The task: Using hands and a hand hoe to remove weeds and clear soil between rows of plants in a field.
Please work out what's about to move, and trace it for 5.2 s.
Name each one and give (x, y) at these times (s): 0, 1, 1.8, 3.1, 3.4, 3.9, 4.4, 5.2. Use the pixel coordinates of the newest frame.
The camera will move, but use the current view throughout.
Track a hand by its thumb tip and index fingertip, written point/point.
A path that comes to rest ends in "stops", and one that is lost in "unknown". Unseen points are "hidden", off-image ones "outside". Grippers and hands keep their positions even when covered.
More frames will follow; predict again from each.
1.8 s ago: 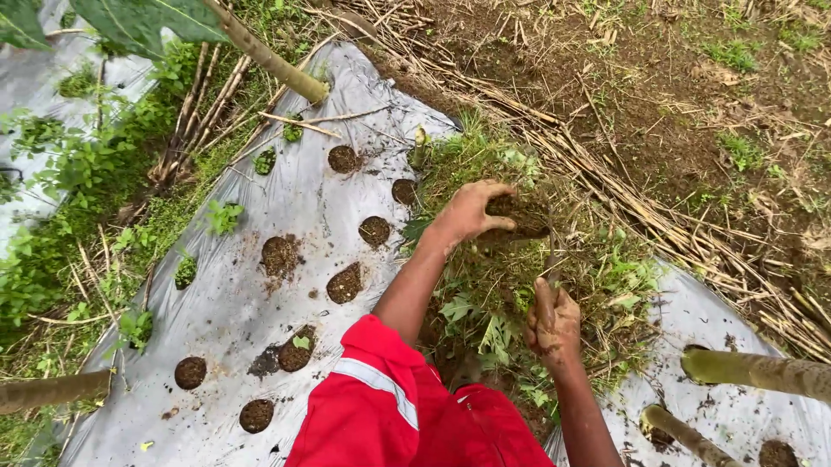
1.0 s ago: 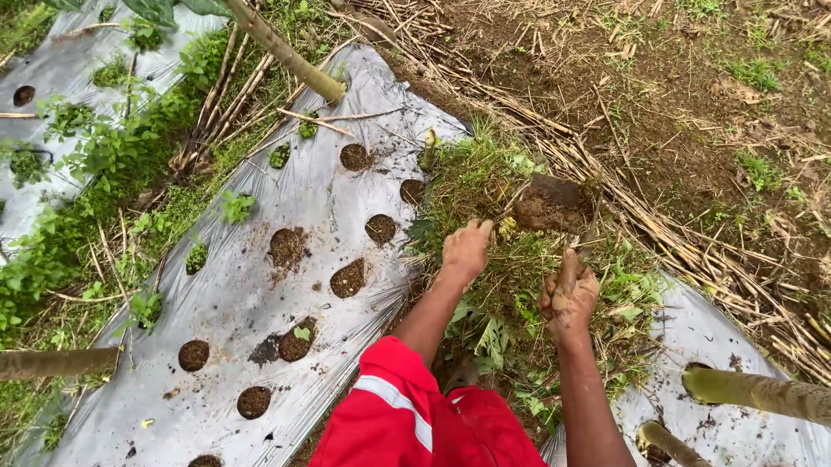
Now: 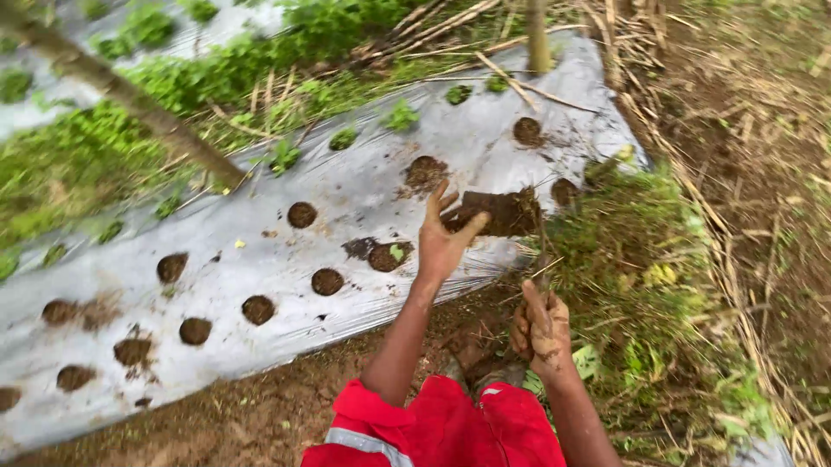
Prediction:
hand hoe with wooden handle: (517, 218) (237, 410) outside outside outside outside outside outside
left hand: (485, 218)/(442, 182) (282, 413)/(287, 408) outside outside outside outside outside outside
right hand: (527, 283)/(527, 306) (296, 382)/(296, 374) outside/(102, 466) outside outside outside outside outside

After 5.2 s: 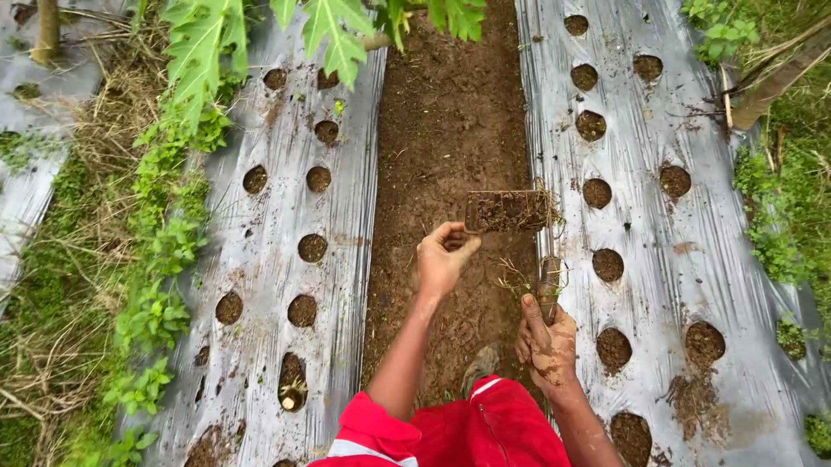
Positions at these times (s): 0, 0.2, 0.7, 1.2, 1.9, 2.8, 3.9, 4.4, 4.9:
hand hoe with wooden handle: (526, 215) (550, 145) (533, 4) outside outside outside outside outside outside
left hand: (477, 243)/(470, 230) (500, 210)/(482, 174) outside outside outside outside outside outside outside
right hand: (524, 299)/(532, 306) (548, 225)/(554, 238) (527, 78)/(534, 95) outside/(542, 21) outside outside outside outside outside

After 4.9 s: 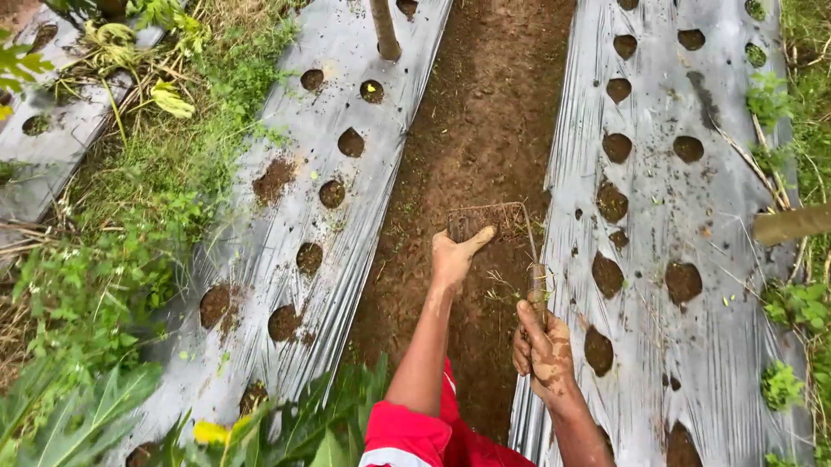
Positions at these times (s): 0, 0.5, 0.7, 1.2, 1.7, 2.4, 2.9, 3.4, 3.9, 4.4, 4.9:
hand hoe with wooden handle: (509, 226) (455, 45) (457, 27) outside outside outside outside outside outside outside outside
left hand: (495, 229)/(461, 246) (468, 149)/(481, 121) (465, 86)/(462, 81) outside outside outside outside outside outside outside outside
right hand: (519, 308)/(521, 315) (464, 110)/(471, 131) (469, 86)/(470, 109) outside/(483, 12) outside outside outside outside outside outside outside

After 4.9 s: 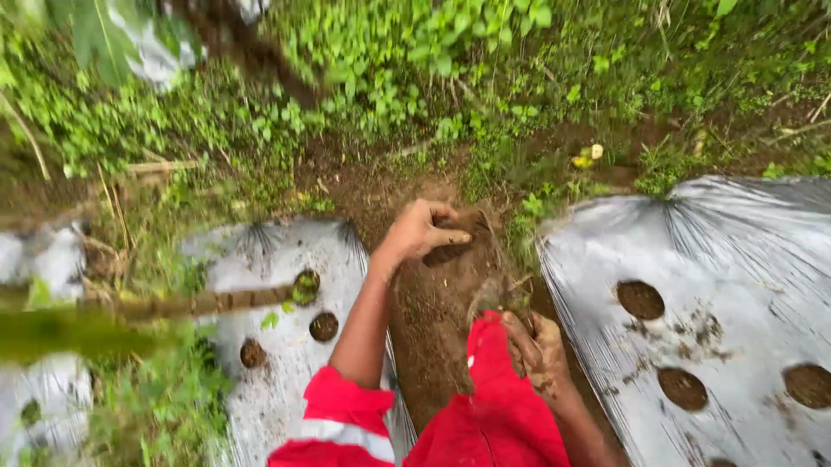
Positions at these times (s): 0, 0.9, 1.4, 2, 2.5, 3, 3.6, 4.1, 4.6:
hand hoe with wooden handle: (467, 241) outside outside outside outside outside (539, 102) (543, 147) (499, 210)
left hand: (465, 238)/(462, 231) (564, 19)/(567, 20) outside outside outside outside (541, 115)/(549, 125) (491, 159)/(489, 158) (523, 182)/(525, 182)
right hand: (505, 319)/(510, 325) (643, 55)/(639, 77) outside outside outside outside (489, 103)/(474, 112) (495, 144)/(479, 146) (475, 201)/(468, 201)

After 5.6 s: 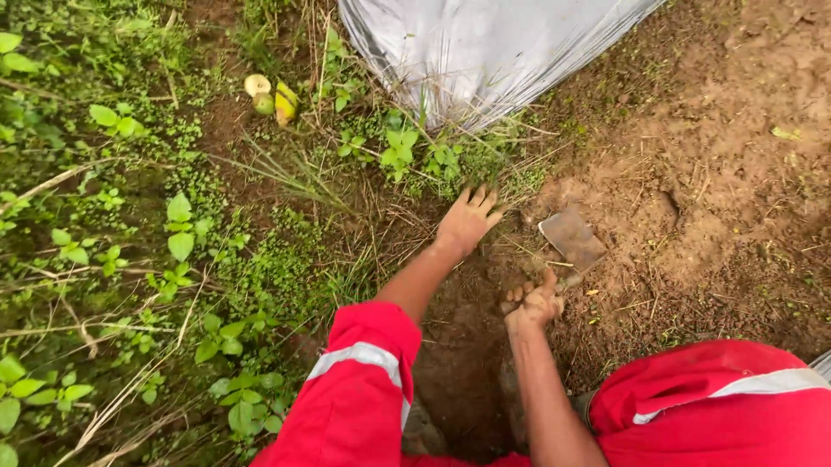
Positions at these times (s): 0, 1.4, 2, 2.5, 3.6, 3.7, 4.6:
hand hoe with wooden handle: (575, 246) (544, 138) (519, 182) (498, 217) (525, 201) (492, 253) (596, 145)
left hand: (474, 241)/(502, 208) (425, 238)/(461, 232) (446, 204)/(442, 179) (466, 211)/(470, 192) (456, 237)/(462, 205) (466, 245)/(480, 219) (442, 278)/(457, 251)
right hand: (557, 274)/(529, 290) (549, 179)/(519, 190) (533, 226)/(492, 236) (513, 257)/(480, 282) (528, 255)/(502, 250) (492, 278)/(456, 299) (615, 177)/(569, 182)

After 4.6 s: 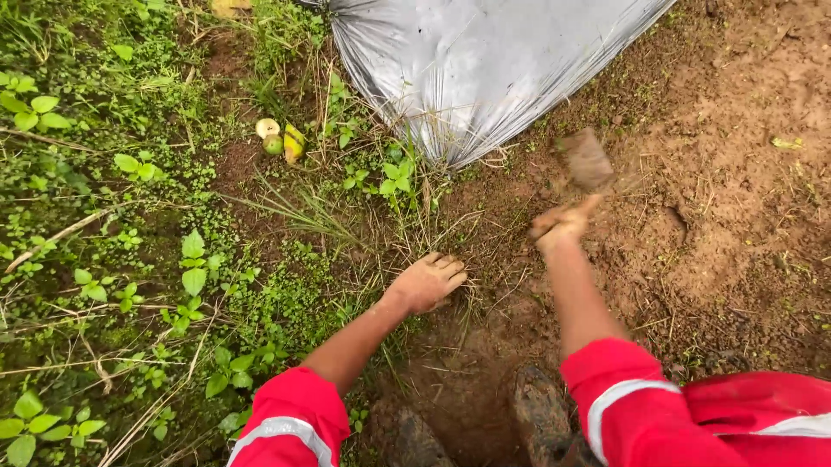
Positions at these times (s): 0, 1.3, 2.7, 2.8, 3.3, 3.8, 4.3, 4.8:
hand hoe with wooden handle: (590, 166) (435, 204) (423, 153) (409, 171) (452, 233) (438, 208) (454, 245) (428, 188)
clump of green weeds and grass: (400, 182) (406, 209) (398, 200) (401, 201) (445, 262) (436, 249) (445, 274) (433, 276)
left hand: (447, 304)/(461, 277) (435, 297)/(447, 276) (420, 275)/(412, 269) (419, 277)/(411, 268) (425, 259)/(406, 229) (404, 252)/(401, 235) (437, 273)/(450, 244) (424, 288)/(427, 269)
right hand: (611, 195)/(567, 203) (454, 257)/(449, 271) (443, 212)/(440, 225) (430, 218)/(432, 232) (466, 285)/(462, 298) (458, 255)/(459, 274) (461, 296)/(455, 317) (454, 232)/(449, 250)

